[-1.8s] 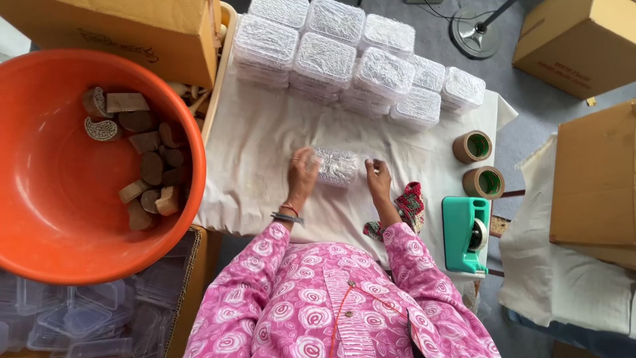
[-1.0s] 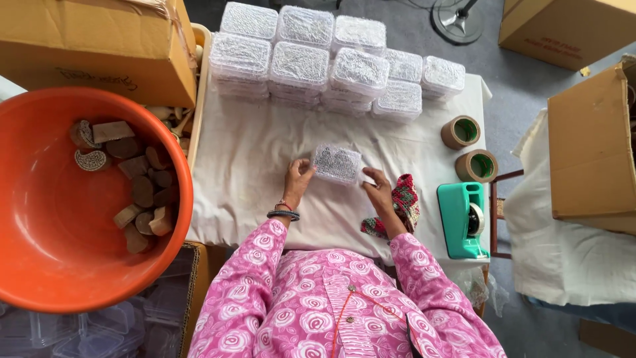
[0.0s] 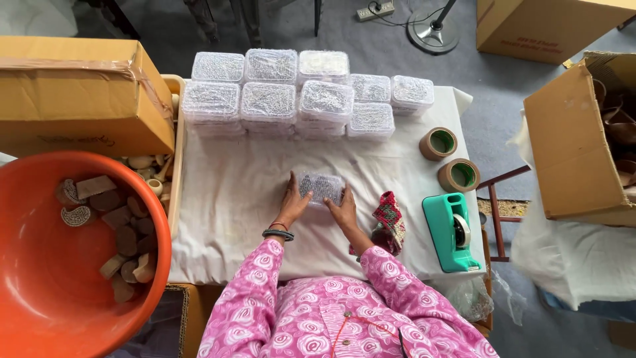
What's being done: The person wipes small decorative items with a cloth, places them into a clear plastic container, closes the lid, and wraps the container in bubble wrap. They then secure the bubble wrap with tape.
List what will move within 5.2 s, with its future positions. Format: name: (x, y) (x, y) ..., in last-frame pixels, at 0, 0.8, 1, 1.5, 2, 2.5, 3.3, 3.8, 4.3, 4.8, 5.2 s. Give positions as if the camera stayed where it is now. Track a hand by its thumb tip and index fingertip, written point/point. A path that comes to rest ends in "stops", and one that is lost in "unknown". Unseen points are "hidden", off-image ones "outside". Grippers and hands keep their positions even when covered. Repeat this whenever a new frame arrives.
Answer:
bubble-wrapped clear plastic container: (321, 188) (340, 192) (340, 191) (339, 187) (397, 97) (387, 67) (379, 69) (374, 73) stops
left hand: (312, 192)/(291, 169) (318, 189)/(320, 183) (320, 186)/(321, 182) (321, 184)/(325, 181) (297, 198)/(310, 206) (299, 203)/(311, 213) (298, 206)/(309, 216) (297, 204)/(308, 212) (263, 206)/(263, 191) (71, 220)/(50, 228) (79, 197)/(76, 208)
right hand: (323, 198)/(349, 181) (359, 178)/(351, 176) (358, 187)/(349, 187) (357, 189)/(352, 195) (413, 107)/(410, 113) (401, 78)/(399, 88) (391, 89)/(403, 85) (381, 209)/(396, 187) (391, 203)/(393, 195) (375, 197)/(385, 183) (383, 209)/(398, 195)

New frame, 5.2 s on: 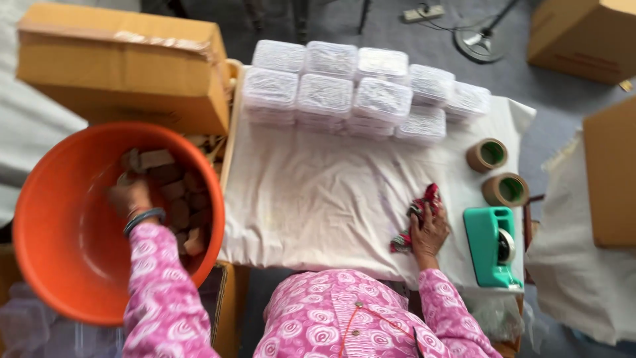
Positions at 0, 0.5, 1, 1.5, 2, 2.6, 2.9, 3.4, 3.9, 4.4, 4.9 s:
red and green patterned cloth: (417, 219) (413, 221) (394, 209) (366, 204) (370, 220) (374, 220) (371, 229) (382, 216) (378, 216) (365, 215) (374, 224)
small round paisley wooden stamp: (125, 182) (179, 182) (361, 189) (360, 190) (359, 191) (374, 195) (376, 198) (378, 198) (378, 193) (357, 181) (369, 200)
left hand: (133, 173)/(129, 182) (165, 167)/(171, 168) (349, 180)/(358, 171) (356, 183)/(369, 182) (348, 180)/(359, 177) (366, 185)/(376, 180) (368, 186)/(382, 182) (381, 197)/(376, 187) (370, 194)/(368, 193) (354, 185)/(354, 187) (364, 193)/(355, 185)
right hand: (413, 215)/(430, 203) (416, 213)/(421, 200) (398, 210)/(399, 194) (369, 217)/(367, 202) (371, 227)/(366, 215) (384, 192)/(380, 184) (389, 197)/(372, 191) (394, 189)/(391, 188) (374, 207)/(387, 184) (369, 226)/(364, 214) (379, 208)/(378, 204)

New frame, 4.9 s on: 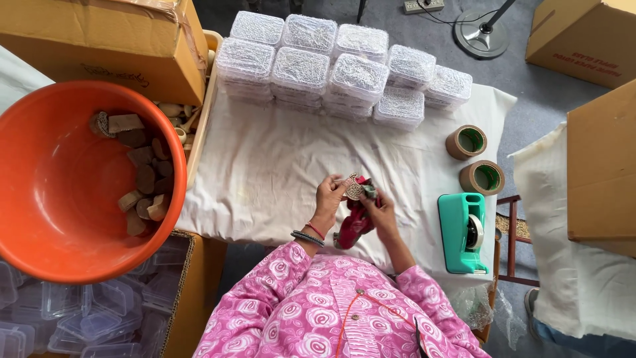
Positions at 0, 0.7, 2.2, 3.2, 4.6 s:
red and green patterned cloth: (357, 214) (364, 210) (356, 180) (360, 196) (366, 201)
small round paisley wooden stamp: (353, 189) (346, 182) (343, 181) (352, 175) (360, 192)
left hand: (348, 182)/(340, 173) (351, 185)/(344, 178) (358, 188)/(355, 167) (355, 180)/(358, 170) (361, 191)/(360, 176)
right hand: (362, 196)/(361, 193) (372, 196)/(374, 187) (365, 200)/(353, 179) (365, 182)/(361, 176) (367, 185)/(371, 179)

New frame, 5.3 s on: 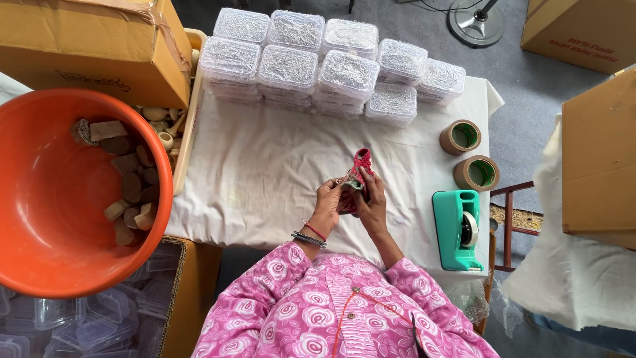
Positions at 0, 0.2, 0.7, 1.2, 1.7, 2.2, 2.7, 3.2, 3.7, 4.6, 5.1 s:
red and green patterned cloth: (356, 182) (357, 185) (348, 201) (356, 204) (359, 196) (378, 216) (386, 211) stops
small round paisley wooden stamp: (344, 184) (350, 179) (345, 170) (351, 189) (347, 188) (331, 179) (367, 178) (400, 157) (388, 152) stops
curved paisley wooden stamp: (115, 210) (115, 210) (115, 210) (115, 210) (115, 210) (115, 210) (115, 210) (115, 210) (115, 210) (127, 205) (113, 197)
left hand: (347, 180)/(346, 180) (345, 181)/(346, 181) (337, 174)/(342, 175) (345, 179)/(338, 174) (360, 193)/(347, 168) (347, 182)/(339, 170) (337, 187)/(339, 180) (292, 213)/(296, 211) (247, 211)/(254, 208) (131, 210)/(115, 192) (127, 214)/(107, 188)
right hand: (357, 191)/(362, 170) (361, 193)/(364, 176) (354, 210)/(351, 195) (368, 189)/(362, 184) (364, 187)/(362, 181) (383, 204)/(389, 189) (356, 189)/(366, 169) (391, 169)/(406, 151) (370, 204)/(382, 178) (390, 193)/(396, 187) (385, 188)/(397, 183)

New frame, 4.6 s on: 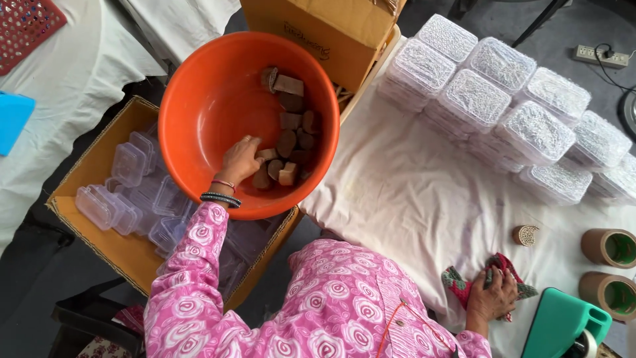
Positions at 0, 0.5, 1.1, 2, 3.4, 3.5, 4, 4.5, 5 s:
red and green patterned cloth: (485, 286) (485, 286) (485, 286) (485, 286) (474, 291) (476, 289) (476, 237) (444, 224) (455, 220)
curved paisley wooden stamp: (265, 155) (261, 144) (217, 124) (234, 157) stops
long leaf-shaped wooden stamp: (289, 86) (289, 86) (289, 86) (289, 86) (396, 160) (415, 176) (450, 206) (444, 203) (434, 204)
left hand: (263, 159)/(259, 139) (258, 161)/(256, 132) (217, 137)/(206, 132) (240, 123)/(236, 110) (383, 152)/(400, 149) (403, 162)/(420, 167) (443, 194)/(453, 198) (439, 188)/(450, 191) (438, 187)/(447, 192)
right hand: (482, 270)/(492, 268) (481, 263)/(495, 265) (467, 275)/(484, 272) (470, 275)/(481, 272) (454, 286)/(476, 279) (468, 285)/(481, 281) (472, 240)/(481, 230) (439, 224)/(448, 211) (445, 217)/(460, 204)

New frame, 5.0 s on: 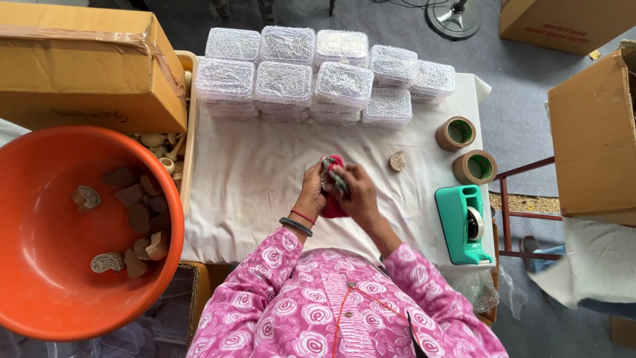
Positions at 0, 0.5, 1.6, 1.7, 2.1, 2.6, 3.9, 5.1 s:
red and green patterned cloth: (334, 187) (342, 174) (368, 174) (351, 179) (349, 190) (344, 184) (342, 201) (351, 181)
long leaf-shaped wooden stamp: (326, 175) (326, 177) (332, 182) (334, 180) (326, 173) (335, 173) (327, 162) (341, 172)
left hand: (322, 158)/(331, 158) (318, 158)/(326, 160) (323, 161)/(330, 167) (323, 160)/(332, 166) (310, 156)/(323, 158) (318, 156)/(333, 162) (316, 155)/(328, 155) (346, 177)/(343, 158)
right hand: (333, 185)/(335, 167) (340, 169)/(342, 156) (366, 176)/(371, 163) (351, 184)/(354, 167) (351, 198)/(348, 180) (338, 188)/(349, 161) (341, 196)/(342, 183) (346, 180)/(356, 159)

